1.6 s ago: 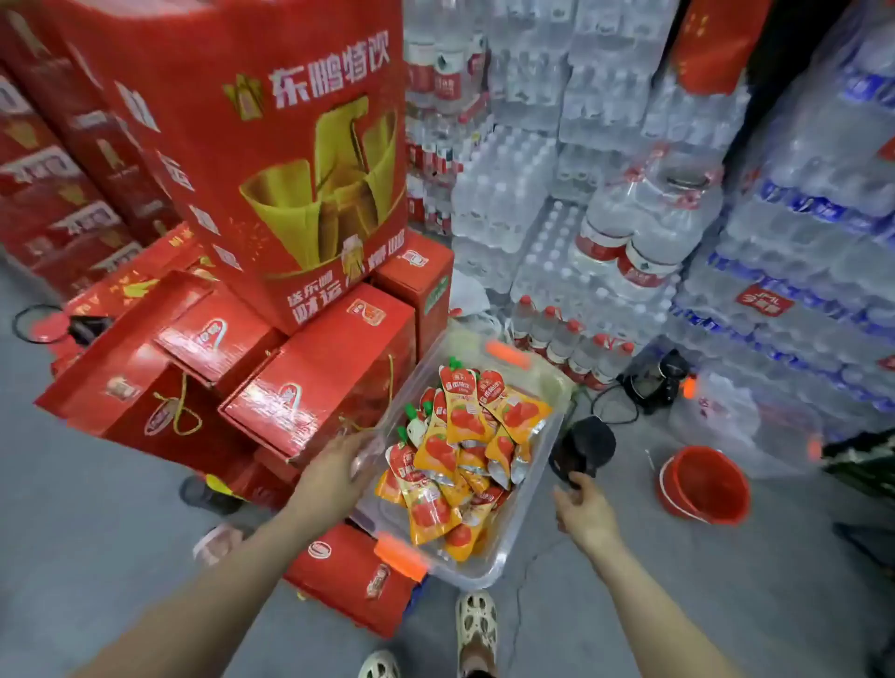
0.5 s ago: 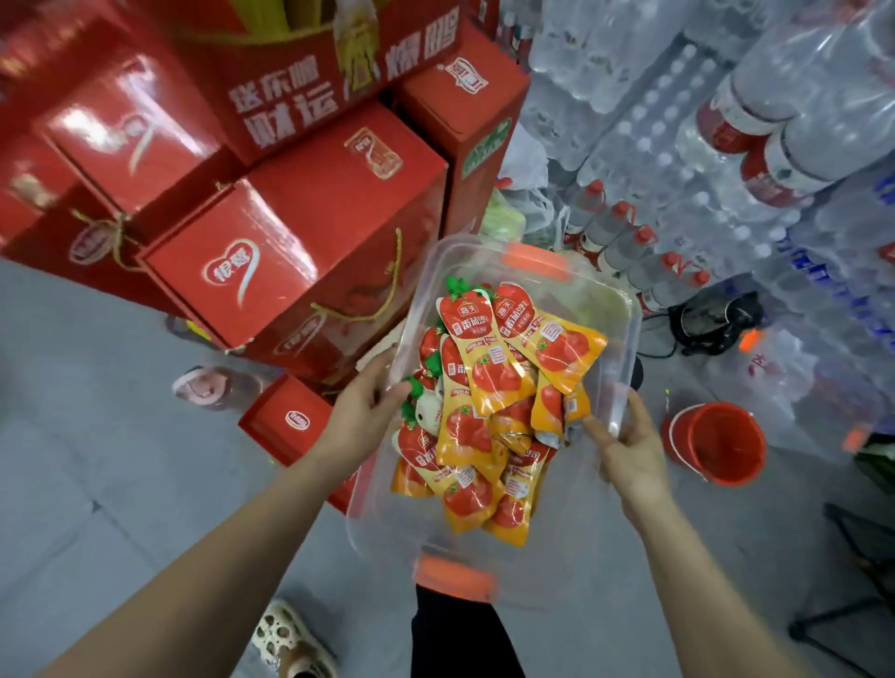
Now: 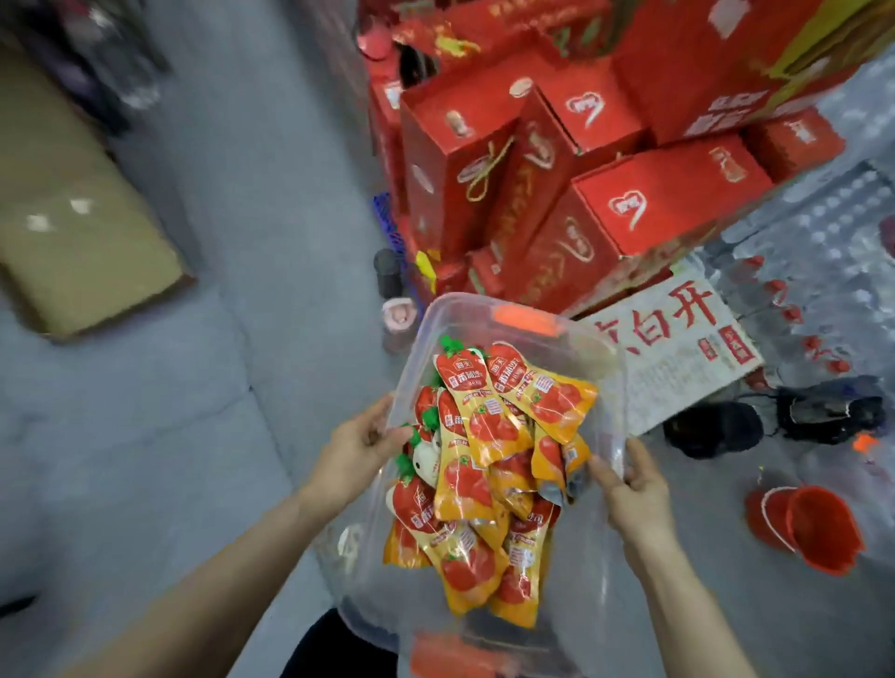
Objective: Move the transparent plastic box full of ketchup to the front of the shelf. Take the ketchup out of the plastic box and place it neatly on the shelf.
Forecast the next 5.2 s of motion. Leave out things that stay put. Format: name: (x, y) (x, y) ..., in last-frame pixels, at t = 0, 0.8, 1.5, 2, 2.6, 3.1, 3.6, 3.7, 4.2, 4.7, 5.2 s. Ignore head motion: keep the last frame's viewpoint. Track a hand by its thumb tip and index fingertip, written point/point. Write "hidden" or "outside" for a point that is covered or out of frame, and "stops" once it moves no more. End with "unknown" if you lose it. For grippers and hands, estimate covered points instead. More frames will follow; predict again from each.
transparent plastic box with orange latches: (492, 489) (183, 202) outside outside outside outside outside outside outside outside outside
ketchup pouch with green cap: (480, 405) (480, 405) (480, 405) (480, 405) (480, 405) (480, 405) (480, 405) (480, 405) (480, 405) (480, 405) outside
ketchup pouch with green cap: (541, 391) (541, 391) (541, 391) (541, 391) (541, 391) (541, 391) (541, 391) (541, 391) (541, 391) (541, 391) outside
left hand: (415, 430)/(402, 396) (17, 150)/(11, 145) outside outside outside outside outside outside outside outside outside
right hand: (590, 458)/(606, 429) (218, 107)/(236, 92) outside outside outside outside outside outside outside outside outside

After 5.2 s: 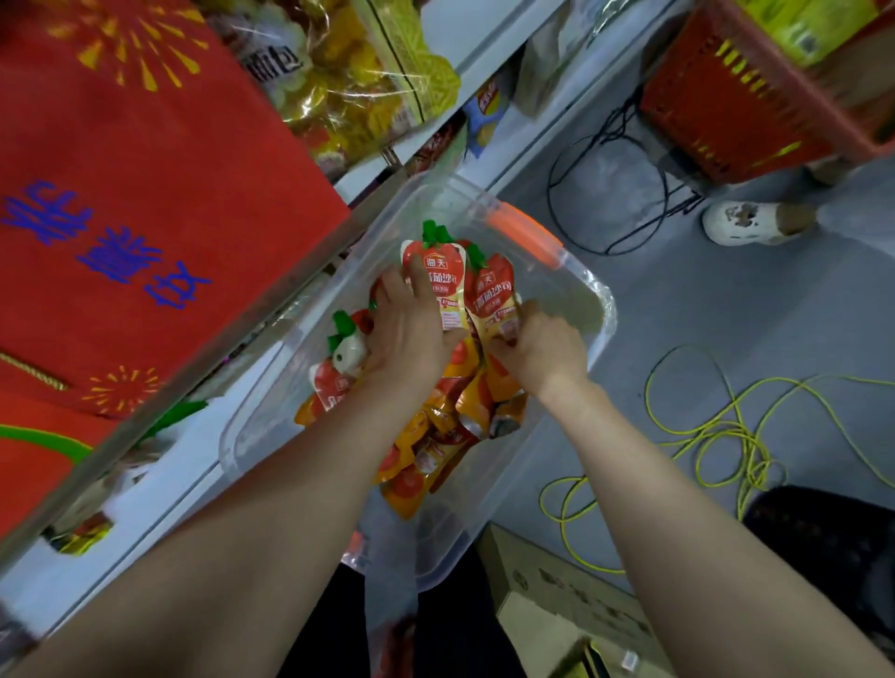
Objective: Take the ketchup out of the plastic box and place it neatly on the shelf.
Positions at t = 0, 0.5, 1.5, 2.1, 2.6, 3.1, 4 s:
ketchup pouch with green cap: (439, 296) (441, 336) hidden hidden hidden hidden hidden
ketchup pouch with green cap: (496, 310) (503, 303) (0, 142) hidden hidden hidden hidden
left hand: (459, 334)/(411, 253) (409, 383)/(373, 286) unknown

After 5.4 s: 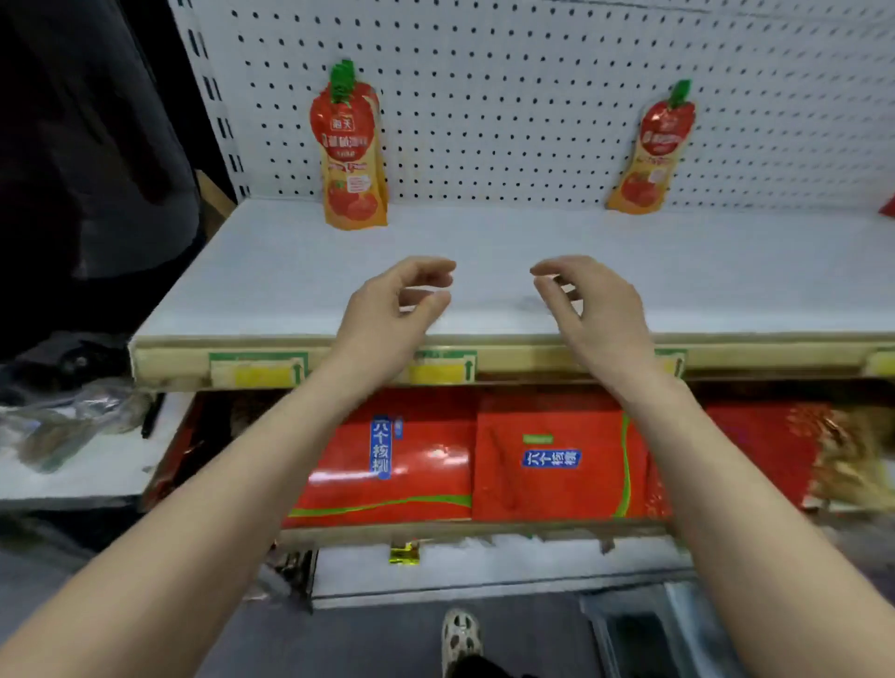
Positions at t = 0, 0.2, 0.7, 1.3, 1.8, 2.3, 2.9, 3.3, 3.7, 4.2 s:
ketchup pouch with green cap: hidden hidden (814, 617) (814, 617) (797, 655) (786, 623) (787, 598) (690, 510) (517, 407) (267, 238)
ketchup pouch with green cap: hidden hidden hidden hidden (886, 672) (838, 648) (868, 633) (811, 547) (645, 409) (394, 190)
left hand: (444, 296)/(458, 269) (565, 409)/(589, 385) (798, 654)/(801, 607) (855, 650)/(845, 593) (784, 650)/(825, 605) (823, 628)/(803, 604) (825, 590)/(807, 574) (717, 514)/(713, 498) (531, 404)/(521, 379) (265, 222)/(270, 209)
right hand: (543, 279)/(534, 272) (688, 407)/(677, 391) outside (867, 669)/outside (879, 669)/outside (846, 634)/(881, 633) (874, 606)/(885, 604) (817, 522)/(832, 525) (661, 371)/(657, 364) (408, 151)/(408, 146)

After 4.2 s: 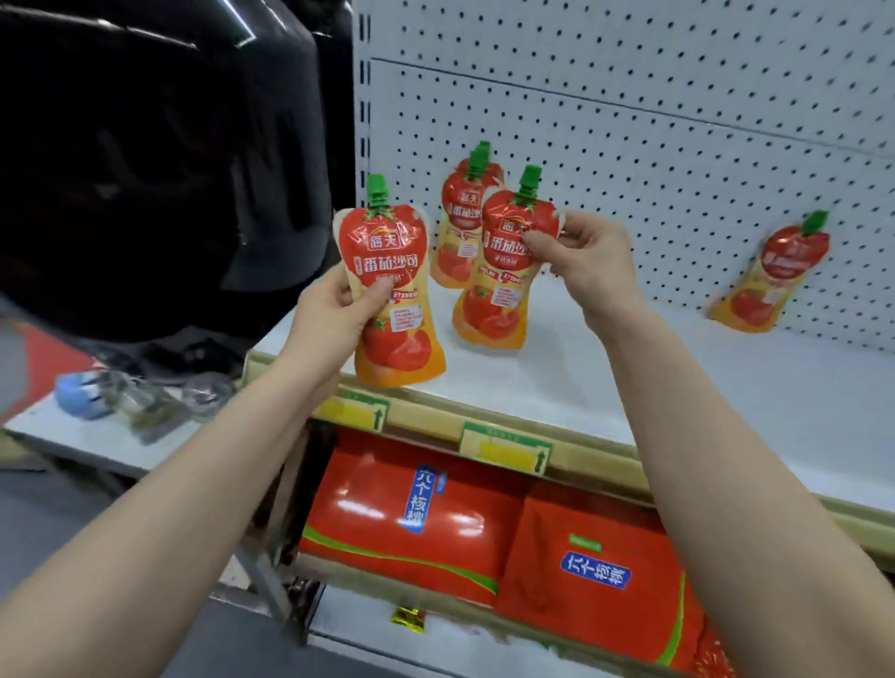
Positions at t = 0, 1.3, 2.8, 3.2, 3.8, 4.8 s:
ketchup pouch with green cap: (387, 294) (451, 274) (455, 246) stops
ketchup pouch with green cap: (505, 268) (468, 226) stops
left hand: (389, 279)/(396, 268) (454, 263)/(452, 252) (518, 370)/(528, 346) (831, 677)/(870, 667) outside outside
right hand: (527, 238)/(530, 235) (482, 215)/(480, 223) (616, 371)/(610, 358) outside outside outside

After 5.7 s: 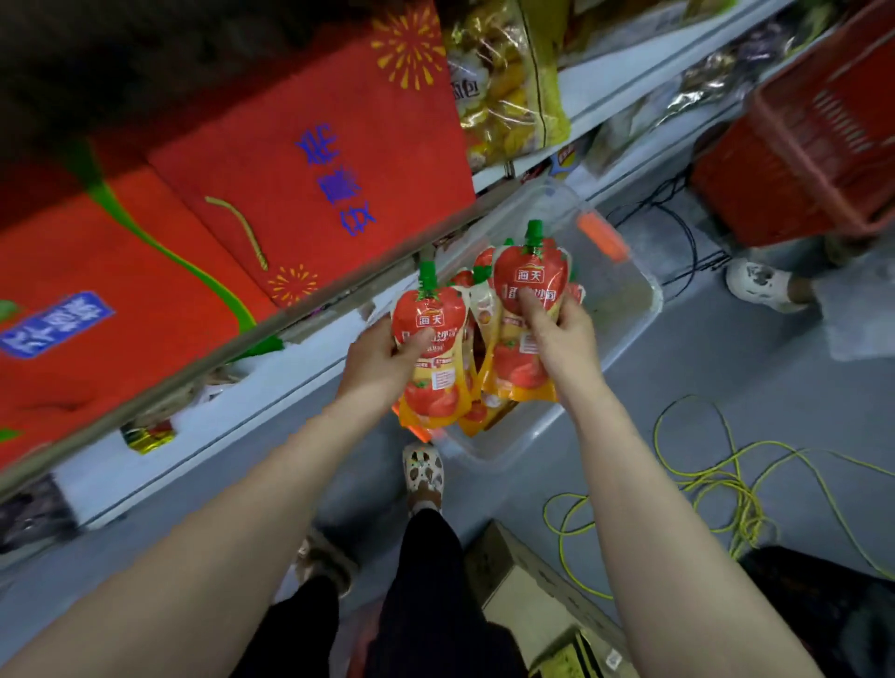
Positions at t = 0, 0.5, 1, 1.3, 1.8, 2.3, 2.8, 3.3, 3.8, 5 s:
ketchup pouch with green cap: (431, 355) outside hidden hidden hidden hidden hidden hidden hidden hidden
left hand: (435, 325)/(426, 322) outside unknown
right hand: (520, 283)/(519, 284) outside unknown

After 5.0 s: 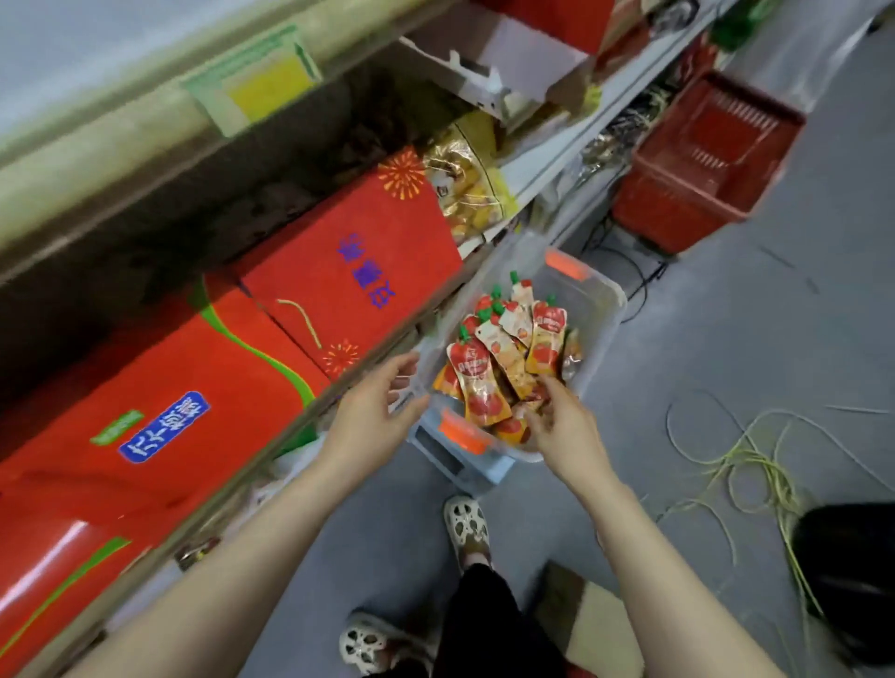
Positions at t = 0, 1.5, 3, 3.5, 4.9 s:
ketchup pouch with green cap: (477, 379) (482, 361) hidden hidden hidden
ketchup pouch with green cap: (545, 337) (523, 332) outside hidden hidden
left hand: (429, 399)/(420, 357) (494, 360)/(482, 350) unknown
right hand: (529, 412)/(536, 376) (529, 344)/(533, 325) unknown

